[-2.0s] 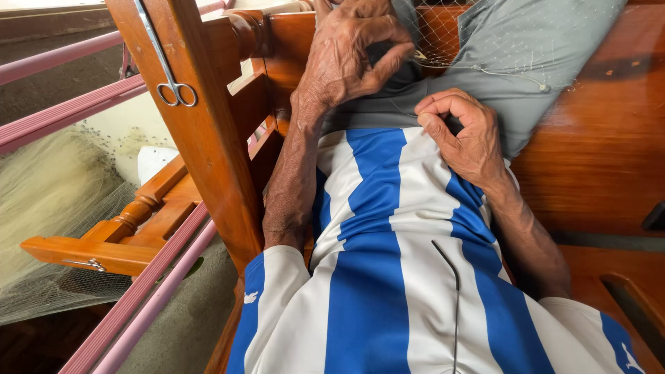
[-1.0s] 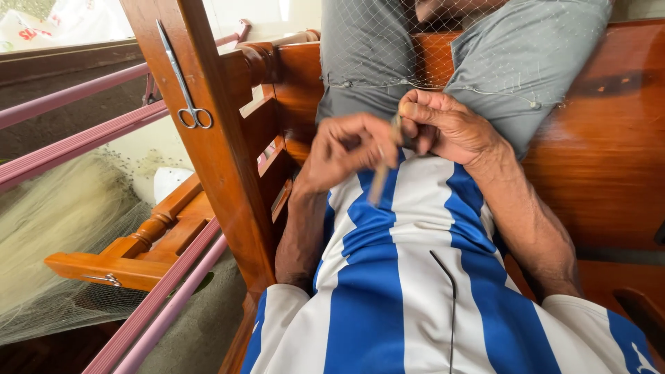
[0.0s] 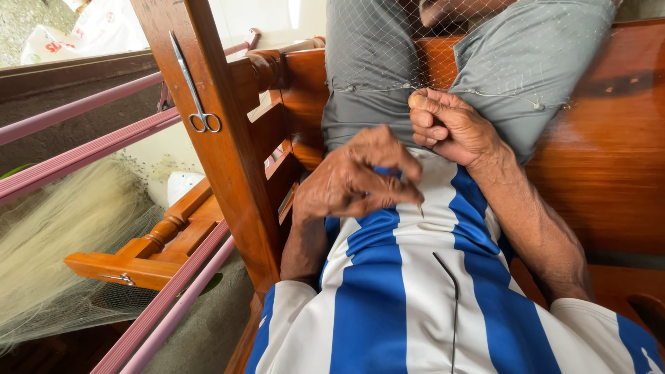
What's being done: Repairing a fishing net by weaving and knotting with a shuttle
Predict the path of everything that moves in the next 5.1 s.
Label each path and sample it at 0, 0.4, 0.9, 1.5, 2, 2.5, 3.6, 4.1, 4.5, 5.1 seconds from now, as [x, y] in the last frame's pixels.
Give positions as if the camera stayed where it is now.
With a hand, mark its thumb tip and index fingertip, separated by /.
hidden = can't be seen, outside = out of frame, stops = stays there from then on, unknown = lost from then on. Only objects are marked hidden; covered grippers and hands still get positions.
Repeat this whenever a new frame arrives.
wooden netting shuttle: [414, 197] [405, 156] [397, 115] [385, 136] [418, 188] [440, 221] hidden hidden hidden hidden
fine mesh fishing net with weights: [442, 60] [441, 63] [434, 63] [428, 67] [422, 67] [419, 65] [419, 64] [415, 70] [414, 65] [432, 53]
left hand: [405, 204]/[419, 201] [383, 128]/[382, 133] [403, 117]/[389, 120] [372, 166]/[379, 160] [389, 176]/[400, 166] [449, 237]/[448, 240] [473, 196]/[468, 189] [382, 91]/[384, 85] [396, 85]/[403, 80] [417, 82]/[421, 69]
right hand: [418, 101]/[422, 108] [421, 101]/[415, 104] [419, 117]/[411, 119] [411, 107]/[405, 108] [413, 93]/[412, 101] [418, 94]/[419, 100] [445, 90]/[432, 98] [457, 73]/[441, 84] [459, 65]/[438, 68] [442, 72]/[424, 71]

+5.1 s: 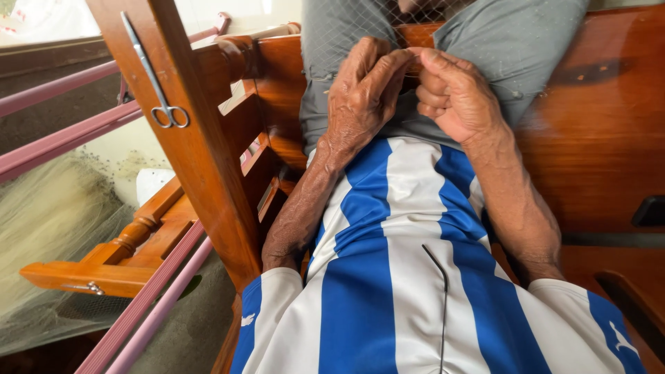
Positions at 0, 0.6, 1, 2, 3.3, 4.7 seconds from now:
wooden netting shuttle: hidden [368, 53] [343, 166] [241, 101] [388, 218] [338, 61]
fine mesh fishing net with weights: [421, 31] [430, 44] [418, 42] [402, 47] [410, 50] [406, 57]
left hand: [403, 63]/[408, 49] [367, 63]/[370, 60] [362, 180]/[385, 163] [225, 62]/[243, 48] [401, 228]/[430, 226] [342, 84]/[364, 66]
right hand: [427, 54]/[409, 53] [454, 96]/[441, 97] [425, 61]/[421, 59] [404, 64]/[396, 69] [428, 87]/[404, 81] [386, 96]/[384, 93]

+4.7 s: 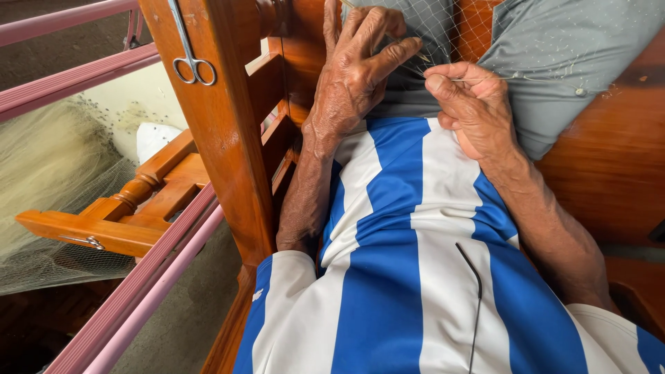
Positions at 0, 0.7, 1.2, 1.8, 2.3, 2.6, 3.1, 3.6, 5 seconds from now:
wooden netting shuttle: [390, 33] [420, 60] [465, 60] [436, 64] [466, 73] [472, 86] [358, 73] [463, 38] [585, 23]
fine mesh fishing net with weights: [462, 36] [473, 35] [483, 27] [482, 32] [495, 30] [496, 20] [476, 15] [488, 22] [397, 22]
left hand: [388, 60]/[420, 43] [435, 80]/[454, 71] [442, 86]/[466, 70] [414, 81]/[454, 86] [444, 74]/[479, 88] [473, 89]/[497, 90] [367, 79]/[371, 72] [491, 64]/[508, 69] [616, 21]/[585, 24]
right hand: [431, 79]/[428, 75] [442, 76]/[434, 73] [468, 81]/[447, 72] [563, 57]/[530, 91] [599, 47]/[545, 96] [569, 33]/[532, 64] [483, 40]/[471, 32] [458, 54]/[458, 54] [449, 80]/[465, 75]

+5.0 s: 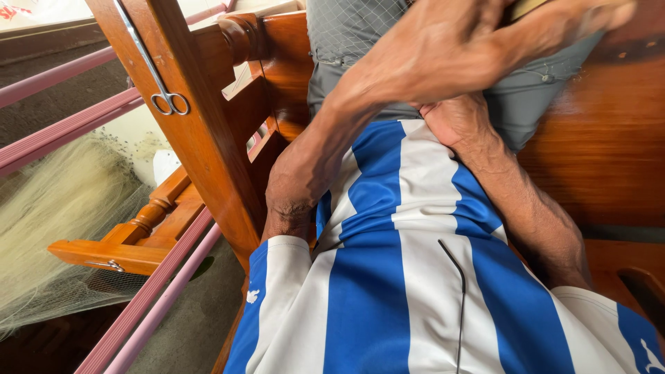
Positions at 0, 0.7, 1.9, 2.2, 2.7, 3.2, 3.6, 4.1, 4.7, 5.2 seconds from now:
wooden netting shuttle: [525, 8] [334, 39] [402, 54] [399, 68] [368, 84] [329, 104] [415, 203] [325, 55] [285, 72] [377, 143]
fine mesh fishing net with weights: [364, 29] [424, 27] [431, 18] [433, 23] [442, 21] [431, 23] [431, 20] [445, 22] [435, 22] [436, 26]
left hand: [547, 4]/[531, 8] [327, 50]/[337, 30] [393, 65]/[366, 27] [372, 114]/[348, 80] [418, 46]/[413, 49] [346, 112]/[337, 98] [419, 209]/[442, 197] [371, 47]/[406, 39] [296, 32]/[323, 31] [396, 142]/[415, 116]
right hand: [423, 77]/[437, 70] [418, 43]/[425, 36] [417, 51]/[416, 38] [416, 55]/[418, 38] [419, 54]/[421, 47] [417, 42]/[418, 37] [416, 52]/[419, 39] [403, 71]/[405, 43] [404, 64]/[421, 48] [431, 82]/[425, 57]

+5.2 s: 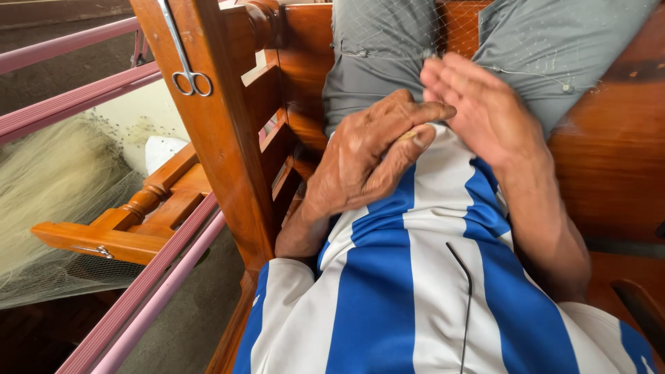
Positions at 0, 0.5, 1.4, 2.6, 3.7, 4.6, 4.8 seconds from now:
wooden netting shuttle: [409, 135] [410, 140] [436, 134] [644, 143] hidden [521, 77] [512, 73]
small metal scissors: [181, 51] [181, 51] [327, 73] [364, 121] [389, 93] [430, 97] [452, 98]
left hand: [431, 134]/[449, 110] [421, 160]/[419, 119] [308, 99]/[306, 126] [373, 150]/[384, 97] [375, 121]/[400, 97] [425, 135]/[433, 97] [441, 127]/[456, 95]
right hand: [454, 83]/[444, 60] [390, 146]/[377, 127] [405, 142]/[393, 97] [607, 129]/[578, 104] [624, 215]/[588, 208] [479, 74]/[463, 63] [470, 63]/[463, 60]

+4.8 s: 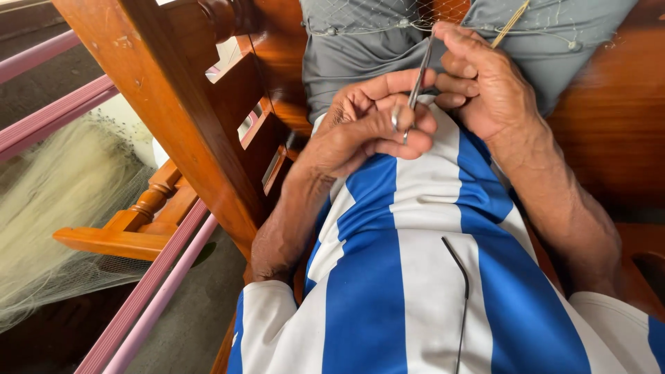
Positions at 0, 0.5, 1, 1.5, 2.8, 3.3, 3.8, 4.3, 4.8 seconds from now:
wooden netting shuttle: [497, 42] [486, 48] [485, 50] [489, 50] [486, 45] [490, 45] [492, 59] [473, 47] [377, 25]
small metal scissors: [418, 85] [414, 95] [421, 95] [402, 93] [423, 55] [419, 60] [113, 49] [324, 60] [329, 34]
fine mesh fishing net with weights: [447, 12] [428, 20] [429, 24] [433, 25] [434, 18] [436, 13] outside stops
left hand: [408, 118]/[428, 77] [401, 116]/[427, 89] [409, 114]/[433, 90] [395, 133]/[378, 120] [380, 108]/[387, 95] [368, 115]/[383, 107] [147, 91]/[121, 49] [321, 100]/[324, 54] [311, 81]/[308, 73]
right hand: [448, 34]/[441, 30] [437, 32]/[432, 31] [434, 39]/[436, 43] [435, 52]/[439, 53] [430, 62]/[435, 59] [433, 56]/[440, 54] [479, 75]/[463, 70] [439, 61]/[421, 61] [340, 30]/[336, 23]

